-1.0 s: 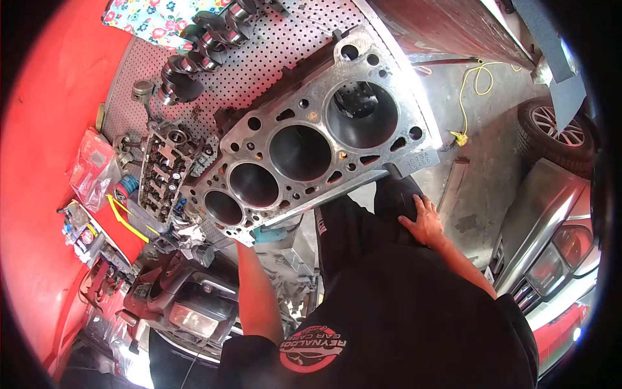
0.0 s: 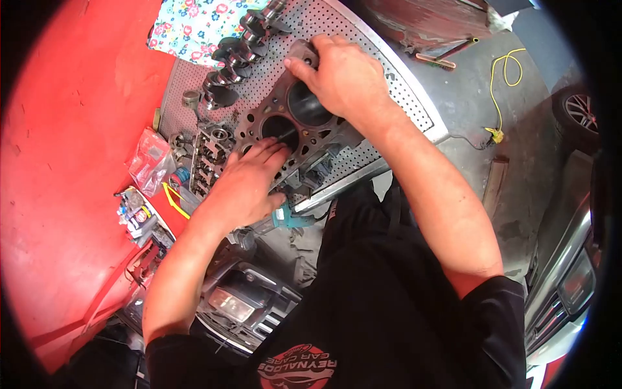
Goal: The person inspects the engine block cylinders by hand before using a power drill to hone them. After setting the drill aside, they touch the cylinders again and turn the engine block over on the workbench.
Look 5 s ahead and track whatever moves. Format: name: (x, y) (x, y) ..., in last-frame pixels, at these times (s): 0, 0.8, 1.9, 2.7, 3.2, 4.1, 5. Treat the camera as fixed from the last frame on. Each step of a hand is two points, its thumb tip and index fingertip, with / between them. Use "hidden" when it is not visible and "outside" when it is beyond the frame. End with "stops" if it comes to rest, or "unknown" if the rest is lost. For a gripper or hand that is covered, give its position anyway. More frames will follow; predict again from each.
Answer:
left hand: (278, 195)/(284, 148) (276, 157)/(283, 148) (231, 163)/(214, 158) (230, 166)/(218, 160) (231, 166)/(223, 162) (226, 157)/(217, 151) (225, 157)/(219, 149)
right hand: (292, 62)/(319, 48) (292, 64)/(320, 49) (309, 140)/(312, 136) (346, 86)/(354, 77) (352, 83)/(363, 71) (187, 99)/(193, 79) (341, 104)/(348, 59)

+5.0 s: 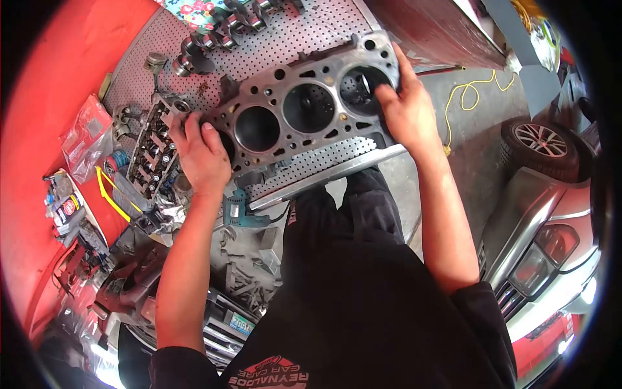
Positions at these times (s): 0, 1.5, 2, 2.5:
gray four-cylinder engine block: (292, 117) (289, 110) (282, 112) (283, 103)
left hand: (207, 124)/(198, 113) (225, 163)/(246, 138) (204, 132)/(243, 108) (280, 181)/(285, 149)
right hand: (380, 88)/(393, 51) (378, 82)/(395, 70) stops

